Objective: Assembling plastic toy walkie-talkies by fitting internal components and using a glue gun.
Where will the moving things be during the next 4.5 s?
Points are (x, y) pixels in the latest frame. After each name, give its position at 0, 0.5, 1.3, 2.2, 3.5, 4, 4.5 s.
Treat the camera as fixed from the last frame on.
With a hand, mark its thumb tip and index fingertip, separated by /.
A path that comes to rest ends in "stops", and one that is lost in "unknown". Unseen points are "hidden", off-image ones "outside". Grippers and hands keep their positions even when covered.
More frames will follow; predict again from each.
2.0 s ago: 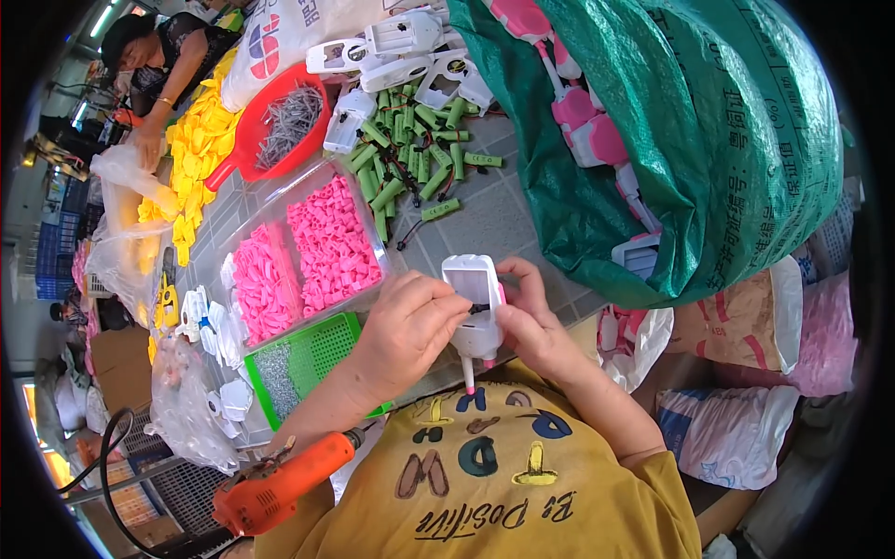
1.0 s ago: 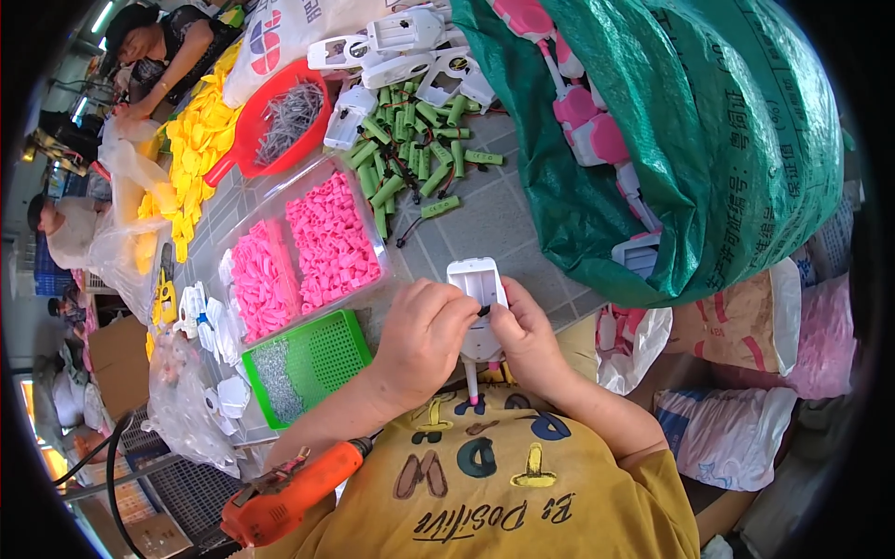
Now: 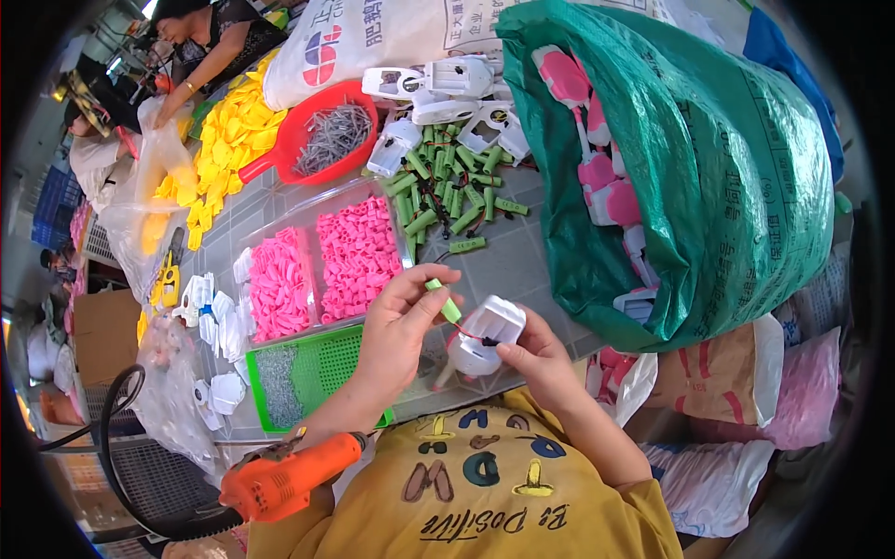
white and pink toy walkie-talkie: (485, 338) (522, 401) (478, 308) (469, 271) (476, 264) (479, 265) (464, 276)
green battery with wires: (443, 300) (523, 383) (459, 309) (474, 294) (475, 295) (479, 289) (468, 298)
left hand: (438, 290)/(438, 265) (520, 395)/(536, 352) (456, 315)/(455, 281) (467, 319)/(457, 289) (460, 320)/(455, 304) (451, 314)/(449, 295) (444, 317)/(441, 304)
right hand: (502, 343)/(498, 303) (549, 412)/(517, 379) (510, 342)/(465, 276) (481, 285)/(460, 248) (472, 293)/(470, 244) (478, 288)/(469, 241) (461, 312)/(457, 254)

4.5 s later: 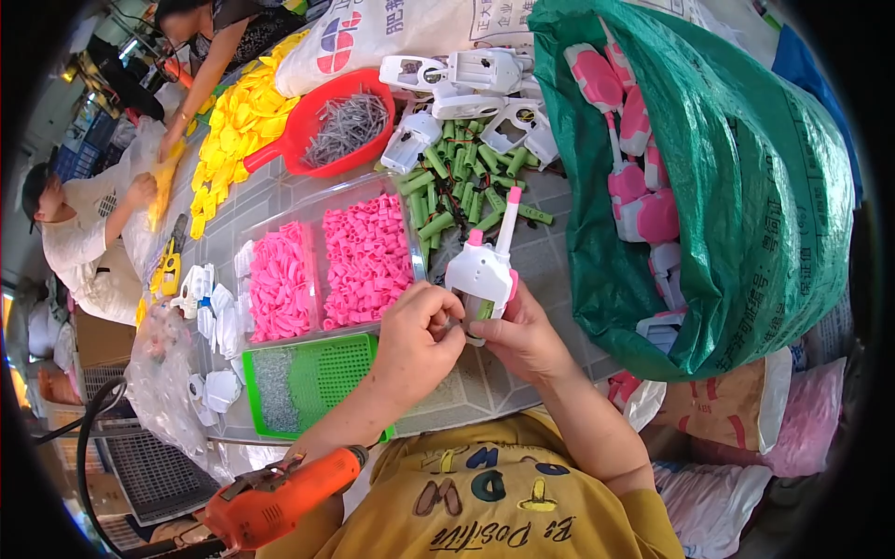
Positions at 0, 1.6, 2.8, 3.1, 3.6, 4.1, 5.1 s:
white and pink toy walkie-talkie: (481, 285) (509, 281) (500, 301) (503, 302) (479, 283) (493, 271) (509, 269)
green battery with wires: (484, 309) (505, 303) (502, 322) (506, 324) (475, 314) hidden hidden
white plastic battery cover: hidden hidden hidden (211, 248) (439, 286) (480, 295) (494, 290)
left hand: (457, 327)/(454, 314) (425, 223)/(419, 215) (252, 260)/(242, 235) (221, 252)/(214, 246) (452, 315)/(427, 253) (490, 321)/(461, 269) (492, 325)/(464, 278)
right hand: (476, 324)/(475, 260) (503, 307)/(502, 252) (505, 323)/(495, 266) (505, 323)/(502, 258) (474, 304)/(474, 244) (530, 261)/(488, 235) (517, 272)/(492, 236)

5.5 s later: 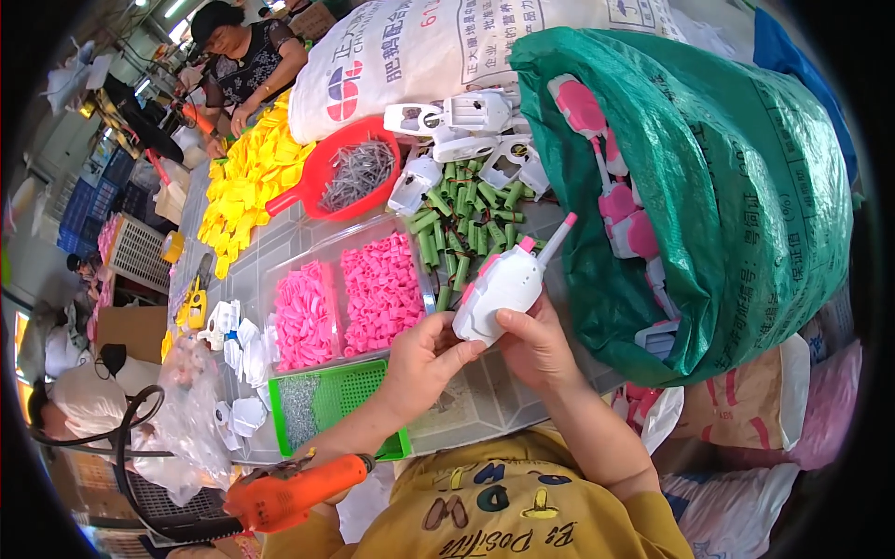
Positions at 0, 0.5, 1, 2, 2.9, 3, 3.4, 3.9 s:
white and pink toy walkie-talkie: (501, 295) (510, 330) (510, 351) (465, 374) (462, 376) (465, 378) (466, 372) (491, 389)
white plastic battery cover: (484, 314) (491, 344) (497, 369) (446, 375) (442, 378) (443, 377) (446, 372) (470, 386)
orange electric screwdriver: (296, 492) (268, 463) (240, 409) (247, 421) (322, 387) (336, 375) (271, 434) (294, 492)
left hand: (478, 343)/(474, 325) (280, 466)/(324, 427) (308, 415)/(285, 372) (315, 396)/(292, 386) (395, 390)/(385, 377) (407, 387)/(397, 373) (342, 438)/(352, 431) (280, 487)/(367, 499)
right hand: (503, 312)/(496, 265) (500, 333)/(515, 307) (509, 363)/(544, 327) (462, 398)/(444, 371) (455, 401)/(445, 364) (455, 401)/(445, 364) (472, 392)/(459, 350) (495, 413)/(480, 370)

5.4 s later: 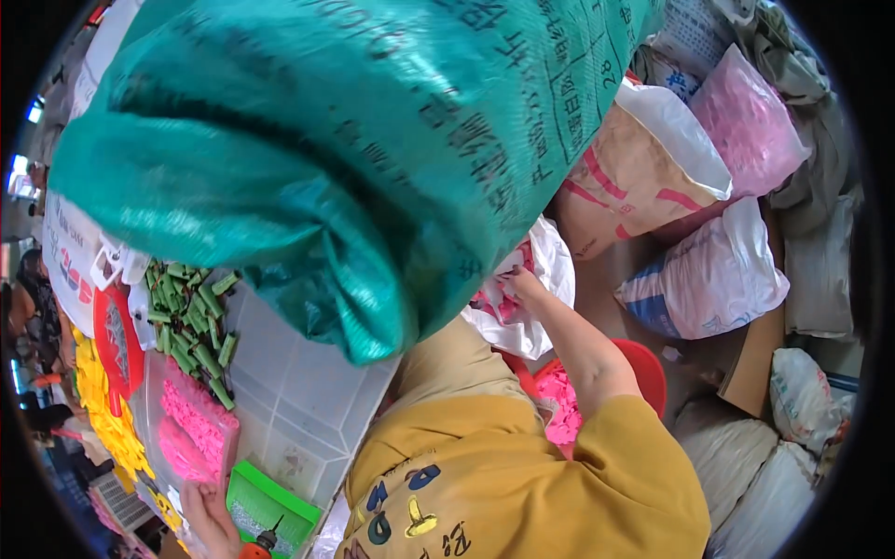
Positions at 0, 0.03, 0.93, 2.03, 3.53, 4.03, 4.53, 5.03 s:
white and pink toy walkie-talkie: hidden hidden (523, 272) (448, 436) hidden hidden hidden hidden
white and pink toy walkie-talkie: hidden hidden hidden hidden hidden hidden (277, 230) (274, 378)
left hand: (191, 479)/(198, 482) (188, 484)/(194, 486) (224, 530)/(229, 531) (414, 454)/(405, 434) outside (228, 492)/(229, 490) (196, 439)/(192, 430) (191, 402)/(181, 389)
right hand: (513, 280)/(504, 272) (517, 274)/(509, 265) (517, 284)/(527, 277) (471, 453)/(418, 407) (398, 440)/(396, 426) (272, 186)/(286, 132) (302, 249)/(278, 187) (303, 413)/(271, 362)

